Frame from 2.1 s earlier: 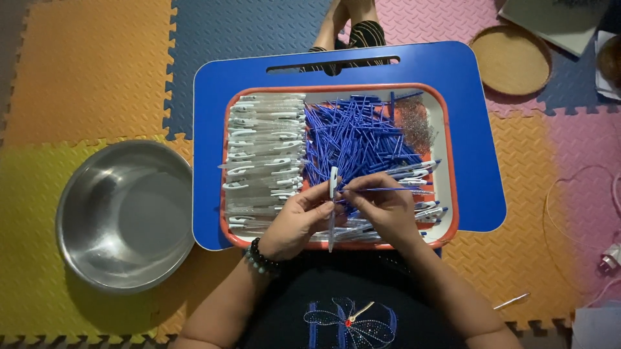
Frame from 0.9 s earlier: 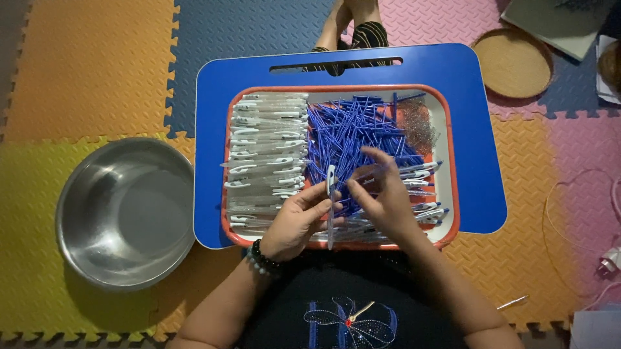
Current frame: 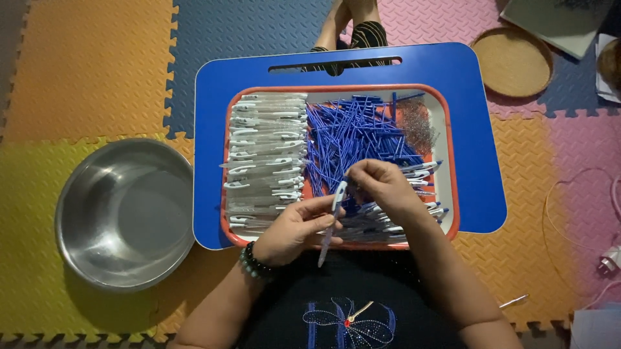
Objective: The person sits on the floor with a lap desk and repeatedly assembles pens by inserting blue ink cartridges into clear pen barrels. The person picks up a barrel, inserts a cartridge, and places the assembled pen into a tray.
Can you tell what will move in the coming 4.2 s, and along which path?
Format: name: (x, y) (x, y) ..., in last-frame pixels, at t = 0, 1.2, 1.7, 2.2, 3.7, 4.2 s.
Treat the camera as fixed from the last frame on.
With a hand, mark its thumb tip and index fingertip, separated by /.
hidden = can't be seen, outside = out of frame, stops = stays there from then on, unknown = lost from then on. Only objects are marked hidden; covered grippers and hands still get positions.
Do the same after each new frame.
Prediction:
clear pen barrel with white clip: (333, 222) (314, 210) (321, 212) (326, 210) stops
blue ink cartridge: hidden (352, 190) (355, 201) (368, 201) (363, 213) (366, 210)
left hand: (330, 217)/(343, 200) (315, 206)/(323, 187) (320, 206)/(329, 189) (323, 207)/(331, 186) (326, 206)/(329, 183) (324, 205)/(324, 181)
right hand: (353, 169)/(348, 178) (347, 186)/(357, 182) (349, 199)/(351, 196) (337, 205)/(343, 194) (332, 204)/(342, 201) (332, 203)/(343, 199)

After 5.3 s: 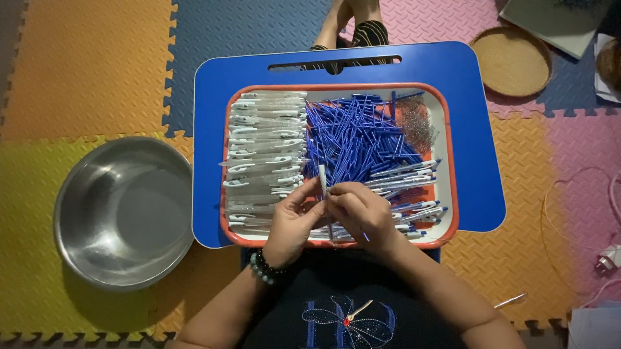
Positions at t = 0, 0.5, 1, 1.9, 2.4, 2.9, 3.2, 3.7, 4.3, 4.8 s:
clear pen barrel with white clip: (326, 204) (326, 211) (326, 218) (316, 240) (295, 224) (262, 153) (265, 149) hidden hidden hidden
clear pen barrel with white clip: hidden hidden hidden hidden hidden hidden hidden (351, 216) (360, 211) (334, 187)
blue ink cartridge: hidden hidden hidden (355, 176) (367, 171) (459, 119) (464, 122) (482, 130) (469, 144) (413, 174)
left hand: (324, 204)/(323, 178) (324, 208)/(330, 187) (325, 220)/(335, 195) (321, 228)/(334, 212) (298, 209)/(300, 185) (259, 165)/(267, 149) (267, 169)/(275, 148) (351, 228)/(354, 219) (369, 224)/(382, 213) (328, 182)/(335, 172)
right hand: (330, 204)/(338, 199) (351, 158)/(361, 132) (349, 165)/(347, 173) (361, 161)/(352, 168) (373, 159)/(365, 161) (441, 121)/(438, 126) (446, 122)/(443, 124) (466, 129)/(457, 130) (462, 143)/(452, 146) (380, 177)/(383, 171)

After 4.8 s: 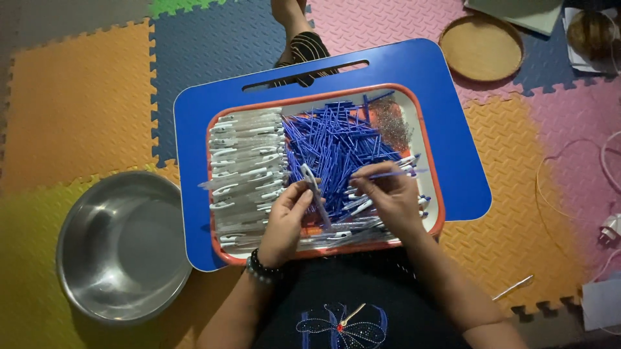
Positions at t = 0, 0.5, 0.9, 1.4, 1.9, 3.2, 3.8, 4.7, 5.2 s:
clear pen barrel with white clip: (317, 197) (326, 210) (326, 214) (328, 211) (317, 211) (319, 234) (320, 241) (310, 237) (248, 199)
blue ink cartridge: (390, 174) (368, 196) (364, 197) (364, 206) hidden hidden hidden hidden hidden
blue ink cartridge: hidden hidden hidden hidden hidden hidden (340, 190) (334, 203) (353, 167)
left hand: (310, 193)/(317, 182) (323, 208)/(331, 190) (322, 207)/(332, 194) (325, 208)/(328, 192) (312, 205)/(317, 188) (319, 226)/(330, 206) (320, 232)/(333, 215) (309, 220)/(319, 213) (248, 194)/(242, 168)
right hand: (359, 182)/(362, 175) (340, 204)/(340, 194) (335, 205)/(337, 193) (330, 203)/(335, 196) (335, 192)/(346, 147) (334, 182)/(330, 189) (347, 173)/(337, 177) (334, 190)/(328, 197) (344, 170)/(345, 162)

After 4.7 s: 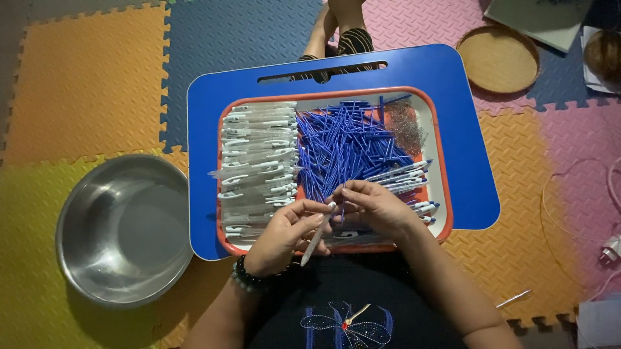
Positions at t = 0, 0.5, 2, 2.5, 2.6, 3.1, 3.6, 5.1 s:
clear pen barrel with white clip: (318, 234) (260, 191) (244, 152) hidden hidden hidden hidden hidden
clear pen barrel with white clip: hidden hidden hidden hidden hidden (358, 206) (346, 196) (328, 208)
blue ink cartridge: (343, 202) (365, 167) hidden hidden hidden hidden hidden hidden
blue ink cartridge: hidden hidden (349, 159) (390, 137) (406, 134) (438, 130) (440, 152) (362, 173)
left hand: (318, 216)/(328, 211) (261, 185)/(257, 159) (249, 166)/(254, 146) (287, 184)/(290, 166) (306, 193)/(312, 176) (362, 211)/(361, 210) (328, 212)/(333, 206) (325, 203)/(330, 183)
right hand: (345, 189)/(337, 195) (356, 169)/(357, 161) (340, 176)/(350, 159) (378, 144)/(389, 143) (397, 136)/(408, 135) (436, 128)/(418, 130) (449, 145)/(424, 159) (335, 190)/(336, 183)

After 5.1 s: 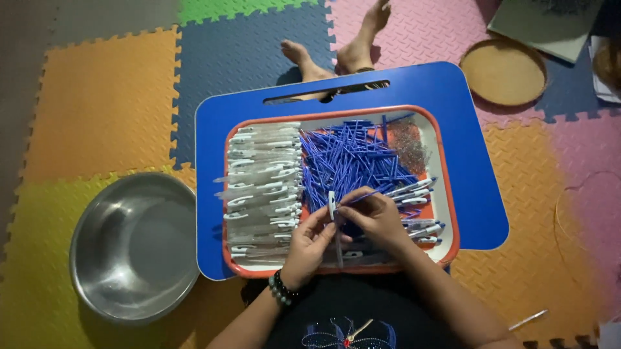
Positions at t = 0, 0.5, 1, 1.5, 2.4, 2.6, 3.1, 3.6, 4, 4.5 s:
clear pen barrel with white clip: (336, 229) (334, 228) (334, 227) (331, 228) (338, 234) (341, 235) (330, 246) (322, 256) (317, 255) (322, 258)
left hand: (333, 224)/(338, 203) (331, 226)/(337, 207) (331, 225)/(333, 205) (328, 225)/(333, 206) (339, 236)/(344, 214) (341, 239)/(348, 218) (330, 242)/(335, 211) (326, 235)/(335, 224) stops
right hand: (343, 211)/(343, 203) (343, 215)/(343, 206) (339, 218)/(342, 208) (341, 212)/(342, 197) (346, 199)/(348, 203) (354, 195)/(351, 201) (368, 178)/(368, 170) (341, 207)/(328, 221) (344, 204)/(339, 213) (346, 204)/(337, 210)

